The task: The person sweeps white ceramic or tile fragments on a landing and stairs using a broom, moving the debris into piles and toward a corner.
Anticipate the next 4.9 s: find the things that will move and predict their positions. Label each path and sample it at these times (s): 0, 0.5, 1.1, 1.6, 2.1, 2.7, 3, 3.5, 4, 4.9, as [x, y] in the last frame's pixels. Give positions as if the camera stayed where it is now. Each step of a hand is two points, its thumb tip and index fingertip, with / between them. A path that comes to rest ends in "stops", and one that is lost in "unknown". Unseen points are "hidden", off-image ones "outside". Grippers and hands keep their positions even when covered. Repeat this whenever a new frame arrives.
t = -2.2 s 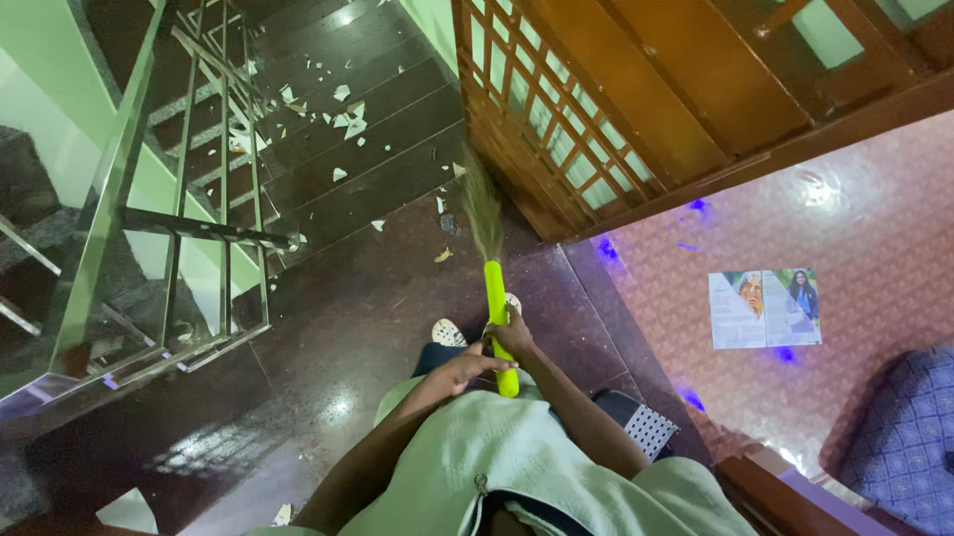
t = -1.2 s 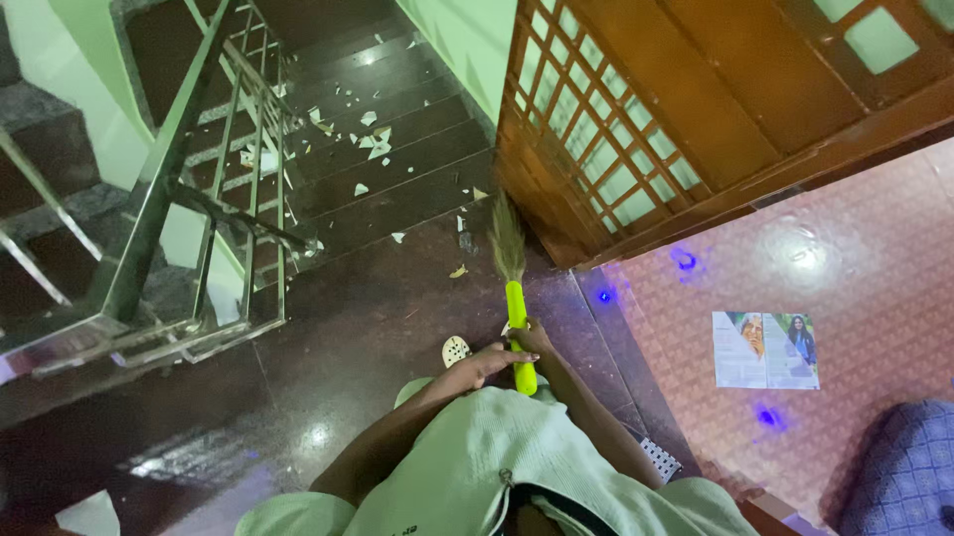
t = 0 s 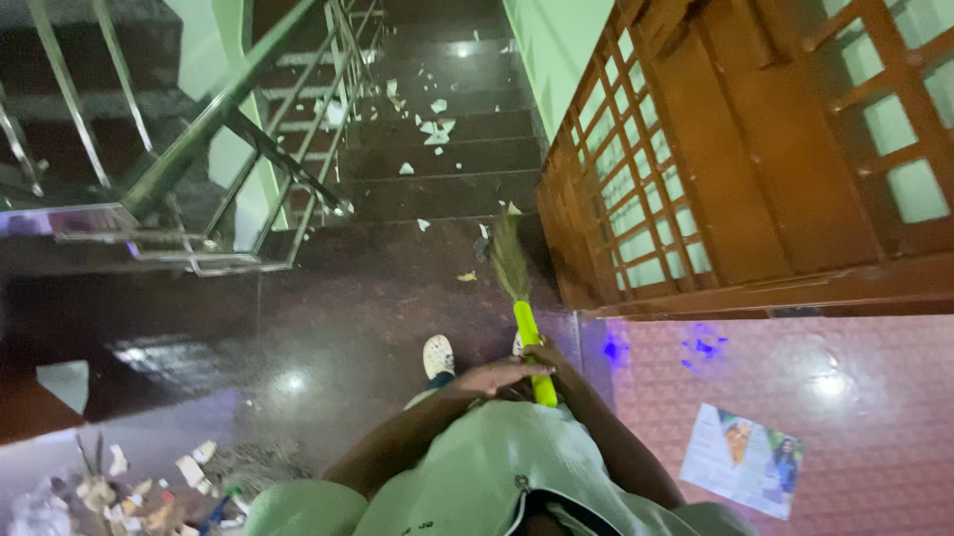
grass broom with neon yellow handle: [520, 304] [548, 301] [570, 295] [558, 301] [566, 311] [507, 321] [510, 323] [495, 338] [507, 323] [510, 312]
left hand: [548, 371]/[546, 374] [580, 353]/[581, 356] [595, 362]/[585, 356] [598, 370]/[589, 366] [593, 386]/[579, 376] [554, 394]/[547, 378] [547, 404]/[535, 386] [539, 403]/[535, 391] [554, 452]/[554, 451] [550, 346]/[543, 331]
right hand: [521, 342]/[518, 339] [569, 341]/[558, 338] [560, 336]/[563, 321] [555, 346]/[555, 334] [556, 356]/[556, 340] [516, 370]/[519, 360] [513, 370]/[517, 353] [507, 373]/[507, 363] [522, 385]/[523, 359] [541, 385]/[540, 367]

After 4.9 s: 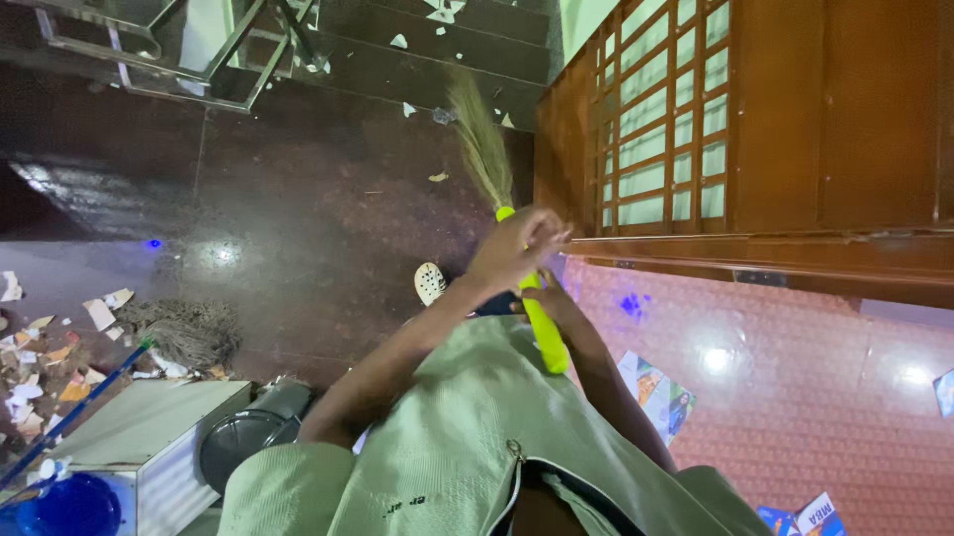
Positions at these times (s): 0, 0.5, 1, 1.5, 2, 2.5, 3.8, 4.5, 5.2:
grass broom with neon yellow handle: [504, 211] [470, 248] [467, 268] [512, 245] [522, 215] [523, 246] [490, 245] [518, 199] [557, 228]
left hand: [562, 245]/[558, 227] [506, 289]/[511, 296] [512, 293]/[519, 306] [549, 271]/[542, 270] [566, 257]/[549, 250] [567, 258]/[560, 260] [541, 256]/[545, 260] [557, 238]/[549, 238] [587, 249]/[592, 256]
right hand: [517, 292]/[518, 276] [510, 324]/[507, 284] [506, 320]/[497, 301] [535, 291]/[521, 277] [567, 275]/[552, 246] [566, 279]/[550, 271] [544, 274]/[526, 263] [554, 252]/[539, 229] [577, 265]/[568, 266]

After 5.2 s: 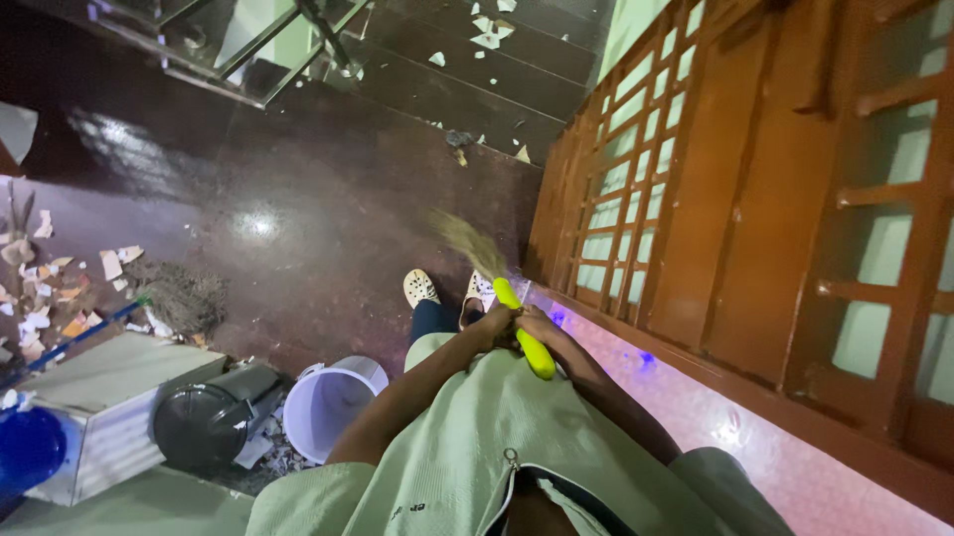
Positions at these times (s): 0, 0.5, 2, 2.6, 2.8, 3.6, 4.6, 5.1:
grass broom with neon yellow handle: [499, 280] [497, 262] [393, 225] [368, 204] [338, 191] [324, 190] [306, 138] [296, 110]
left hand: [524, 308]/[531, 316] [527, 308]/[518, 300] [424, 258]/[435, 265] [398, 240]/[404, 248] [372, 234]/[378, 241] [360, 219]/[367, 233] [346, 167]/[355, 177] [339, 156]/[347, 166]
right hand: [509, 322]/[504, 321] [515, 321]/[508, 298] [417, 288]/[425, 267] [375, 266]/[381, 257] [350, 263]/[362, 245] [339, 245]/[345, 236] [336, 198]/[342, 183] [323, 180]/[332, 166]

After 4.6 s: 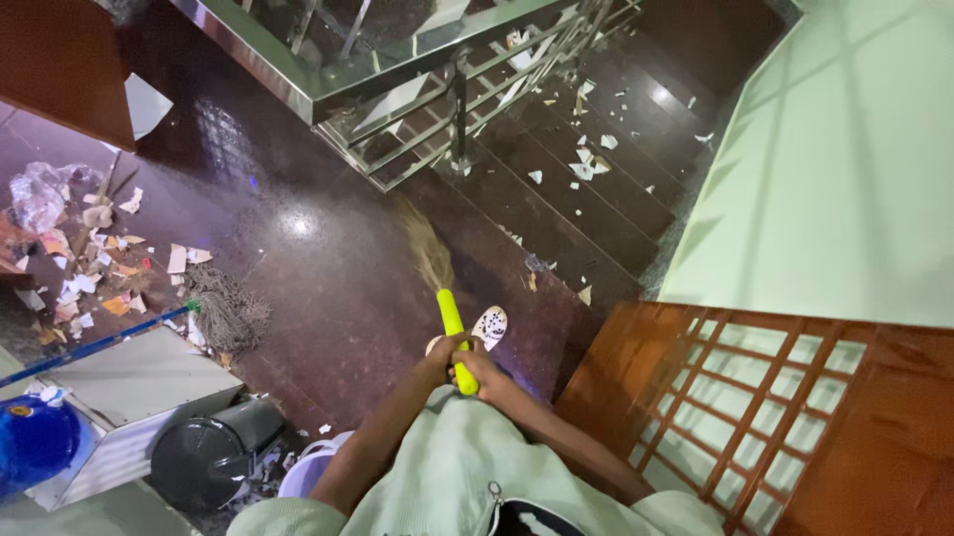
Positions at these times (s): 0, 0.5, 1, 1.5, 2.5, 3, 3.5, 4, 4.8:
grass broom with neon yellow handle: [444, 292] [447, 269] [402, 284] [415, 266] [419, 295] [445, 308] [443, 326] [469, 287] [467, 274]
left hand: [470, 332]/[475, 343] [468, 320]/[470, 329] [442, 316]/[448, 329] [439, 307]/[441, 319] [428, 342]/[426, 357] [448, 369]/[444, 382] [459, 375]/[455, 387] [466, 343]/[454, 354] [460, 332]/[447, 344]
right hand: [452, 359]/[458, 339] [451, 347]/[458, 328] [432, 348]/[431, 329] [414, 331]/[420, 316] [398, 353]/[407, 340] [410, 382]/[408, 381] [420, 380]/[415, 379] [424, 348]/[433, 339] [422, 324]/[429, 317]

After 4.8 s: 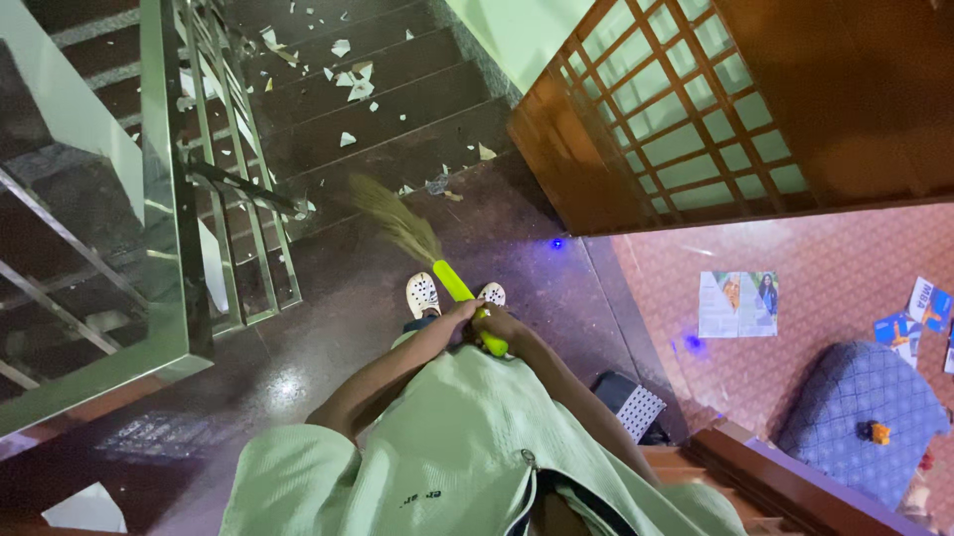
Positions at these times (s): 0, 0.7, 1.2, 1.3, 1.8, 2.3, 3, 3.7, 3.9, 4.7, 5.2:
grass broom with neon yellow handle: [440, 264] [430, 259] [455, 265] [458, 260] [447, 258] [463, 249] [498, 251] [477, 273] [473, 266] [458, 287] [442, 281]
left hand: [490, 294]/[495, 309] [493, 299]/[500, 309] [500, 306]/[505, 321] [499, 306]/[503, 319] [494, 305]/[501, 317] [502, 302]/[508, 310] [522, 324]/[519, 331] [502, 314]/[500, 328] [488, 304]/[490, 316] [480, 296]/[486, 297] [444, 288]/[450, 289]
right hand: [471, 326]/[465, 317] [481, 335]/[478, 312] [477, 340]/[483, 316] [478, 339]/[484, 312] [475, 339]/[481, 311] [483, 338]/[489, 308] [502, 348]/[511, 323] [480, 327]/[477, 329] [476, 315]/[470, 322] [434, 301]/[439, 312] [367, 287]/[375, 295]

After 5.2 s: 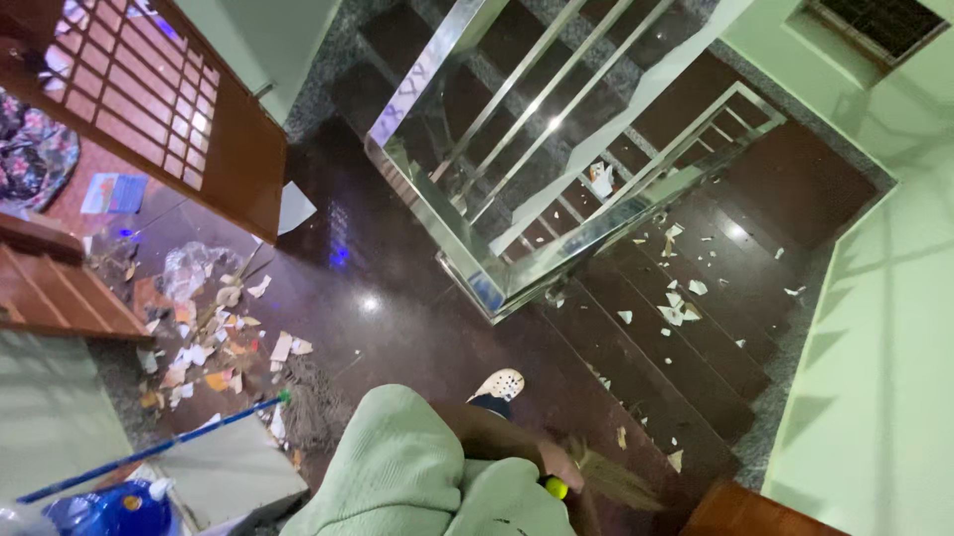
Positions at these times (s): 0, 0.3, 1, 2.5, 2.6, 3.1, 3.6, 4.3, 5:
grass broom with neon yellow handle: [589, 473] [586, 425] [610, 436] [659, 419] [668, 431] [665, 472] [713, 404] [728, 408] [758, 420]
left hand: [586, 479]/[582, 483] [571, 447]/[566, 451] [560, 427]/[562, 425] [581, 427]/[592, 411] [590, 436]/[600, 419] [609, 437]/[618, 434] [657, 394]/[659, 386] [681, 374]/[682, 373] [702, 392]/[708, 384]
right hand: [558, 397]/[549, 404] [571, 408]/[561, 412] [570, 407]/[564, 419] [594, 402]/[596, 410] [598, 405]/[604, 418] [612, 413]/[606, 434] [659, 375]/[658, 386] [692, 366]/[683, 385] [706, 381]/[704, 402]

